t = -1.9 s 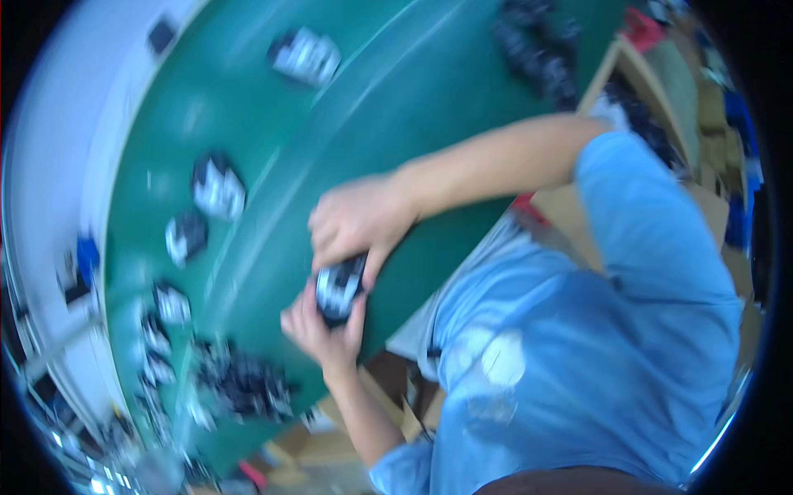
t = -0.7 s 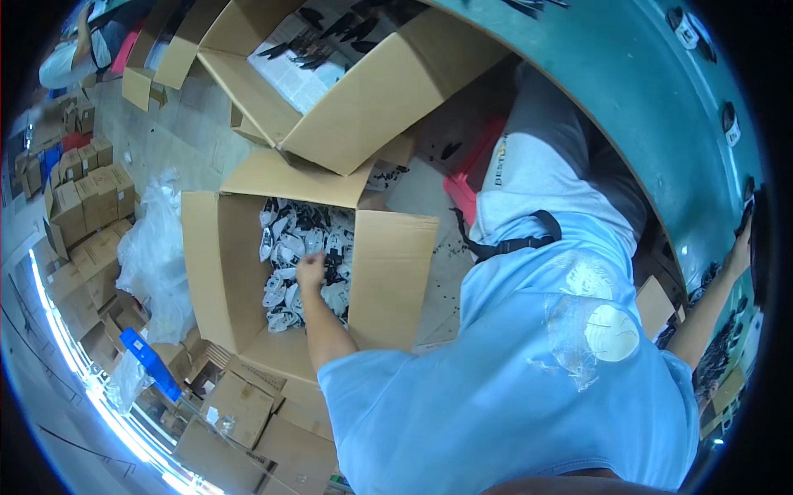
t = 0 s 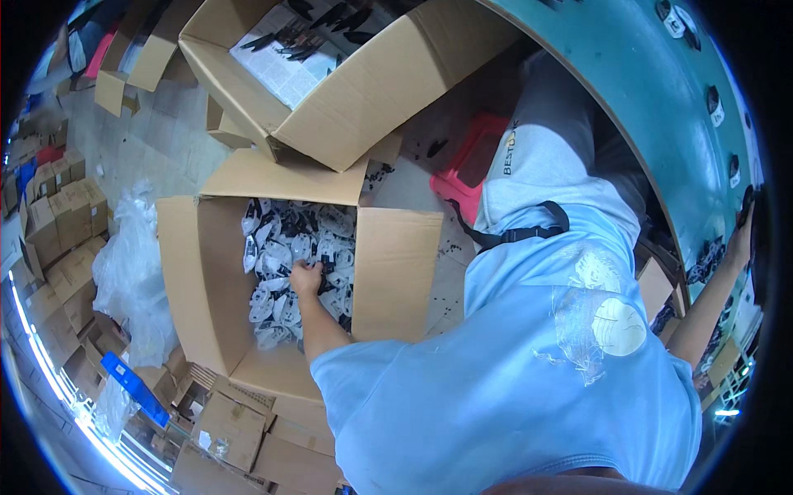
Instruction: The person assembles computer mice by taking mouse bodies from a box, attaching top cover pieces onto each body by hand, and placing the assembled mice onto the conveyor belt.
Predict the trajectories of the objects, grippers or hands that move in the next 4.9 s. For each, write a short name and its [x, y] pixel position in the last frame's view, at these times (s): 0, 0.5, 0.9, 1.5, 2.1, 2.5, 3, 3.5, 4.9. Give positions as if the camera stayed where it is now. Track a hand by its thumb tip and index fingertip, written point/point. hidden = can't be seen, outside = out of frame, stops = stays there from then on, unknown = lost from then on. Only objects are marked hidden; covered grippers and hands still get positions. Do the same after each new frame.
white mouse body: hidden hidden [268, 251] [637, 74] [660, 91] [667, 109] [638, 98] [640, 101] [622, 83]
black mouse cover piece: [746, 205] [737, 189] [750, 206] [684, 106] [663, 90] [672, 97] hidden hidden hidden
left hand: [325, 262]/[307, 265] [333, 267]/[314, 259] [285, 268]/[266, 240] [648, 70]/[628, 62] [664, 100]/[640, 64] [660, 119]/[637, 81] [624, 118]/[640, 78] [624, 114]/[633, 74] [618, 36]/[623, 53]

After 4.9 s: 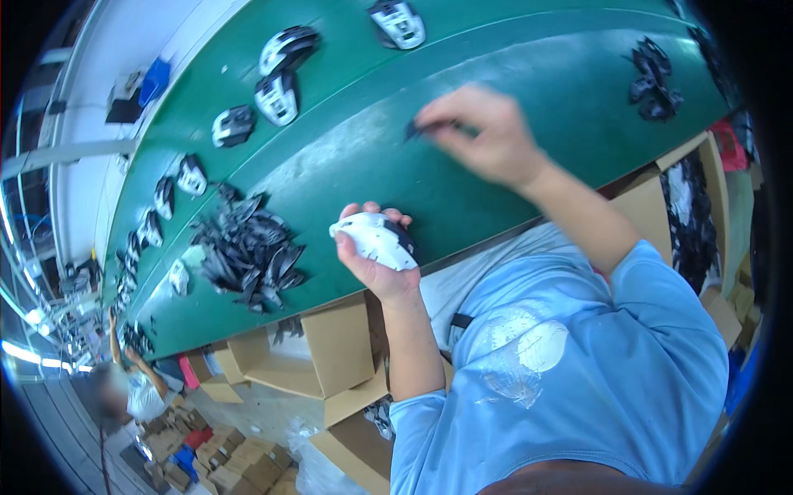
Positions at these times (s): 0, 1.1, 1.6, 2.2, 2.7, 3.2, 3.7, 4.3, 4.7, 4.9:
white mouse body: [375, 240] [320, 304] [385, 250] [401, 241] [408, 244] [408, 237] [396, 277] [348, 318] [320, 301] [344, 286]
black mouse cover piece: [431, 126] [496, 96] stops
black mouse cover piece: hidden hidden [414, 189] [425, 216] [415, 220] [415, 202] [416, 120] stops
narrow black mouse cover piece: hidden hidden hidden hidden hidden hidden hidden [273, 245] [330, 258] [346, 285]
left hand: [327, 241]/[355, 206] [271, 305]/[309, 255] [360, 226]/[411, 173] [396, 238]/[375, 221] [391, 233]/[380, 220] [374, 219]/[391, 201] [354, 263]/[383, 241] [319, 307]/[335, 287] [296, 296]/[306, 276] [313, 295]/[316, 276]
right hand: [438, 136]/[427, 125] [350, 277]/[332, 273] [406, 208]/[399, 179] [451, 247]/[431, 223] [439, 241]/[418, 221] [433, 221]/[414, 201] [417, 142]/[401, 123] [298, 237]/[278, 226] [356, 263]/[349, 254] [373, 292]/[345, 282]

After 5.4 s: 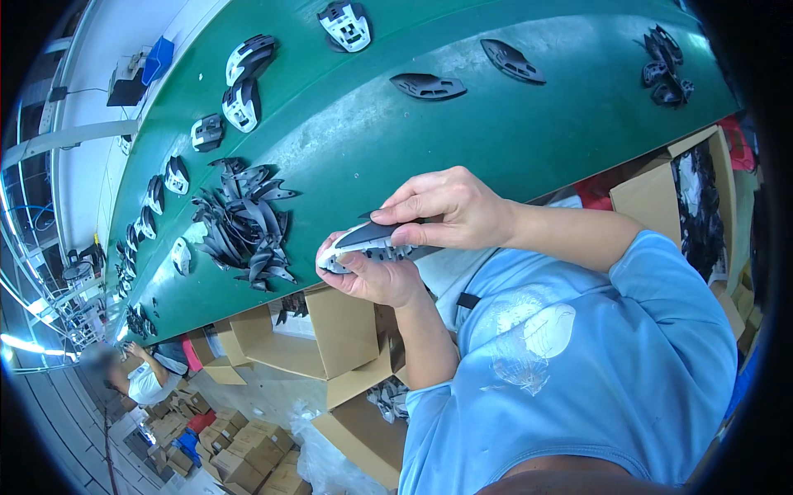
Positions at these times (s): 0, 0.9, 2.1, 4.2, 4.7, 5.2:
white mouse body: [365, 247] [382, 221] [344, 35] hidden [339, 4] [339, 4]
white mouse body: hidden hidden hidden [388, 396] [440, 236] [419, 205]
narrow black mouse cover piece: [372, 233] [376, 216] hidden hidden hidden hidden
black mouse cover piece: hidden hidden hidden hidden [414, 127] [458, 172]
left hand: [340, 255]/[333, 240] [361, 216]/[336, 221] [350, 67]/[298, 52] [385, 402]/[382, 403] [421, 284]/[390, 245] [363, 207]/[390, 166]
right hand: [403, 241]/[382, 220] [417, 237]/[399, 215] [581, 70]/[576, 52] outside [429, 145]/[417, 139] [477, 174]/[471, 178]

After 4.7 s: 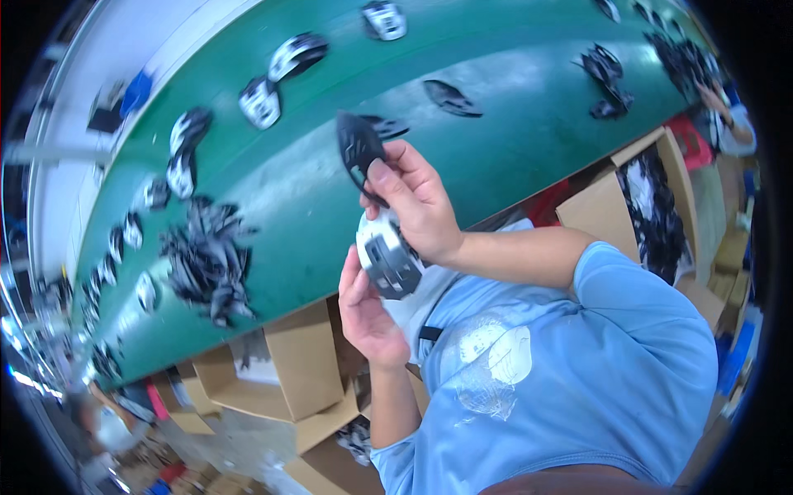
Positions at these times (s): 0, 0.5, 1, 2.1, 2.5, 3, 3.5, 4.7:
white mouse body: [389, 254] [371, 232] [370, 238] [371, 220] [390, 206] [389, 212] [339, 243] [331, 272]
black mouse cover piece: [362, 155] [403, 195] [392, 211] [367, 202] [356, 206] [341, 212] [327, 217] [326, 238]
left hand: [374, 303]/[344, 268] [318, 234]/[344, 198] [321, 241]/[345, 210] [334, 227]/[348, 206] [400, 227]/[359, 186] [402, 230]/[369, 193] [314, 271]/[328, 211] [282, 299]/[333, 216]
right hand: [375, 169]/[365, 166] [420, 195]/[415, 200] [404, 200]/[399, 194] [399, 245]/[376, 209] [413, 215]/[375, 175] [409, 224]/[387, 186] [435, 127]/[430, 112] [362, 205]/[330, 165]

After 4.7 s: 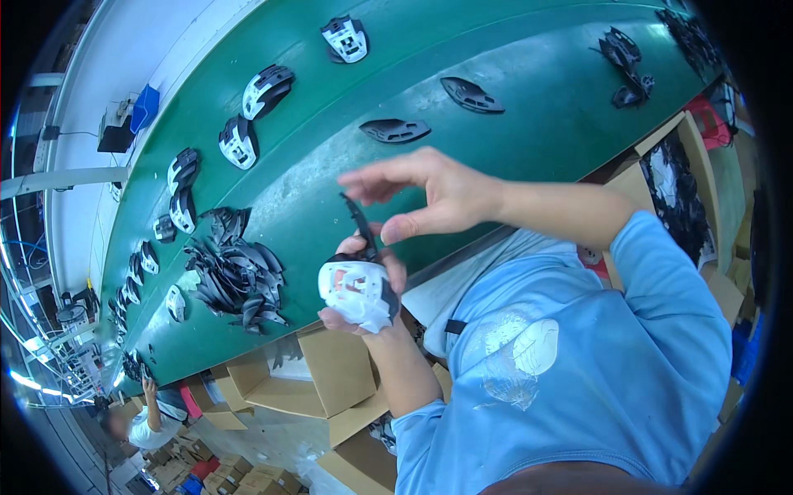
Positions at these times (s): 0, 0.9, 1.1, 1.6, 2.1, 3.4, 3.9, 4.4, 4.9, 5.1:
white mouse body: [358, 292] [378, 258] [382, 249] [376, 234] [428, 217] hidden hidden hidden hidden [267, 97]
white mouse body: hidden hidden hidden hidden hidden hidden hidden [403, 432] [350, 425] [330, 379]
black mouse cover piece: [471, 94] [471, 94] [471, 94] [471, 94] [471, 94] [484, 65] [477, 8] outside [439, 172] [439, 109]
narrow black mouse cover piece: [359, 225] [391, 242] [387, 235] hidden hidden hidden hidden hidden hidden hidden
left hand: [312, 322]/[354, 235] [358, 256]/[334, 246] [363, 246]/[337, 239] [399, 180]/[363, 155] [429, 243]/[395, 204] [321, 445]/[321, 440] [419, 413]/[411, 427] [404, 427]/[411, 427] [362, 424]/[345, 407] [357, 375]/[330, 361]
right hand: [383, 227]/[347, 189] [409, 258]/[390, 234] [411, 255]/[390, 228] [387, 251]/[358, 214] [457, 226]/[415, 189] [492, 67]/[482, 53] [495, 10]/outside outside [458, 148]/[438, 141] [457, 99]/[443, 89]

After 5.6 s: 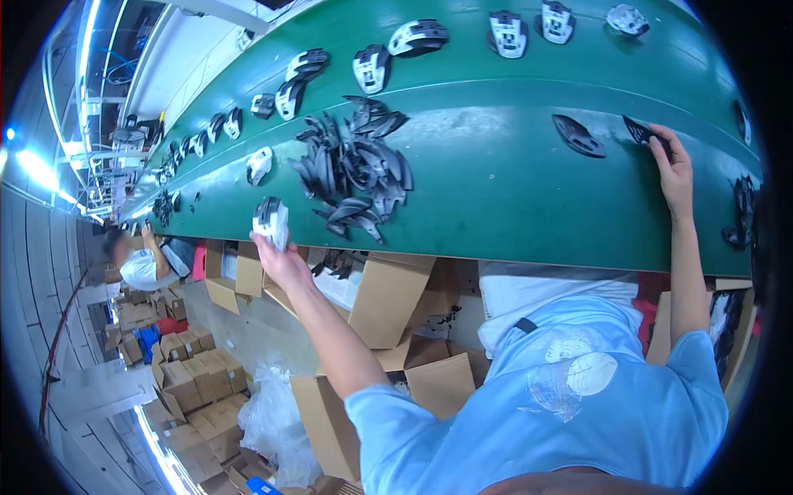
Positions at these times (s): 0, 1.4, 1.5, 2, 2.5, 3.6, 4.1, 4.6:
white mouse body: [270, 224] hidden hidden hidden [275, 194] stops
white mouse body: hidden hidden hidden [365, 395] [517, 214] [529, 205] [544, 209] [543, 207]
black mouse cover piece: [646, 134] [700, 85] [704, 92] [652, 140] [537, 225] [549, 193] [557, 192] hidden
left hand: [251, 235]/[261, 221] [402, 397]/[391, 407] [403, 397]/[391, 408] [370, 391]/[355, 377] [485, 228]/[520, 188] [519, 207]/[513, 187] [522, 208]/[521, 192] [549, 227]/[534, 172]
right hand: [654, 141]/[649, 126] [707, 95]/[704, 81] [709, 100]/[705, 85] [664, 159]/[649, 130] [543, 233]/[544, 224] [559, 228]/[556, 203] [555, 248]/[559, 197] [559, 230]/[544, 186]

